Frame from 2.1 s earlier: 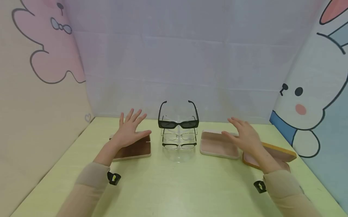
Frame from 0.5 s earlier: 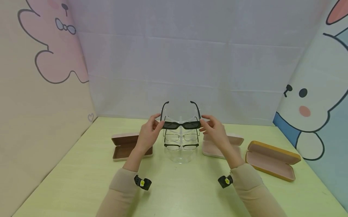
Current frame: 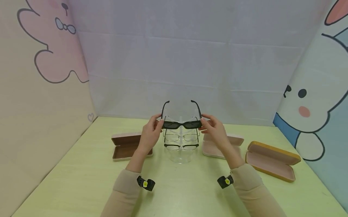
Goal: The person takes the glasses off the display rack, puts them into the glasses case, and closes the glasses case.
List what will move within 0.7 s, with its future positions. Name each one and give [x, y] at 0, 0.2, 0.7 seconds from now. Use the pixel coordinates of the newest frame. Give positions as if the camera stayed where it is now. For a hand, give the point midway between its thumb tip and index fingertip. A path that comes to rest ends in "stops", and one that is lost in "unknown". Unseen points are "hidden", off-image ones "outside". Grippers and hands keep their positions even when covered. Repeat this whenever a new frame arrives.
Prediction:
right hand: [200, 117] [201, 116] [209, 119]

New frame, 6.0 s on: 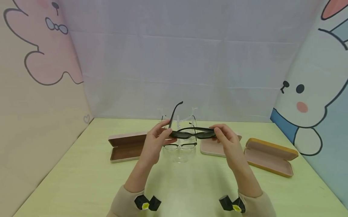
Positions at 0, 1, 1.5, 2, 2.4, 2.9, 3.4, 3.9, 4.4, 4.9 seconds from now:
black sunglasses: [193, 134] [193, 136] [188, 135] [196, 136] [208, 140] [228, 145] [243, 150] [255, 154] [261, 155] [268, 157]
left hand: [169, 124] [175, 131] [172, 129] [177, 130] [189, 133] [209, 139] [223, 142] [234, 147] [240, 149] [246, 153]
right hand: [211, 129] [211, 129] [207, 131] [215, 132] [228, 139] [247, 145] [261, 151] [275, 158] [285, 158] [289, 161]

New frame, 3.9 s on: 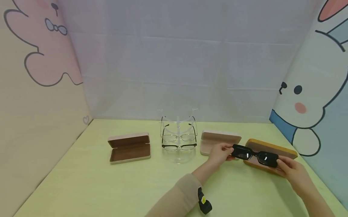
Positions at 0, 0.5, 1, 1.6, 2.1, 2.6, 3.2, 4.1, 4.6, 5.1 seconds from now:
black sunglasses: [255, 155] [261, 156] [267, 157] [267, 160] [267, 161] [268, 163] [268, 163] [268, 163] hidden hidden
left hand: [233, 148] [240, 150] [246, 153] [247, 160] [245, 160] [251, 144] [251, 149] [251, 152] [251, 159] [248, 158]
right hand: [274, 159] [284, 158] [288, 162] [291, 165] [291, 164] [292, 154] [291, 160] [291, 160] [288, 162] unknown

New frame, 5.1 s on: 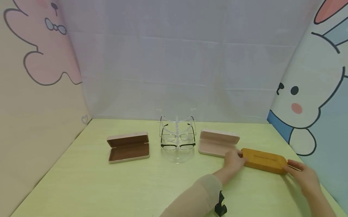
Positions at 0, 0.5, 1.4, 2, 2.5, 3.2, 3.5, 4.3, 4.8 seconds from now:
thin silver-framed glasses: [177, 136] [177, 136] [177, 136] [177, 136] [177, 136] [178, 137] [178, 137] [179, 141] [183, 146]
left hand: [245, 157] [238, 160] [206, 153] [188, 153] [168, 147] [161, 136] [161, 136] [161, 137] [163, 143]

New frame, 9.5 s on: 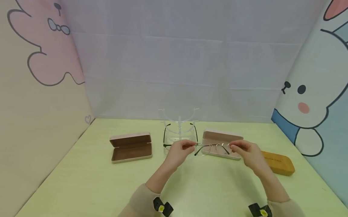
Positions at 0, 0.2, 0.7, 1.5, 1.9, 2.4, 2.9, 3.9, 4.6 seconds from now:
thin silver-framed glasses: [213, 147] [216, 146] [222, 145] [222, 146] [222, 147] [222, 147] [222, 150] stops
left hand: [195, 146] [198, 144] [206, 140] [204, 143] [205, 144] [206, 145] [205, 144] [210, 132] [211, 140]
right hand: [230, 145] [232, 145] [238, 146] [238, 145] [237, 147] [236, 148] [236, 147] [239, 136] [240, 142]

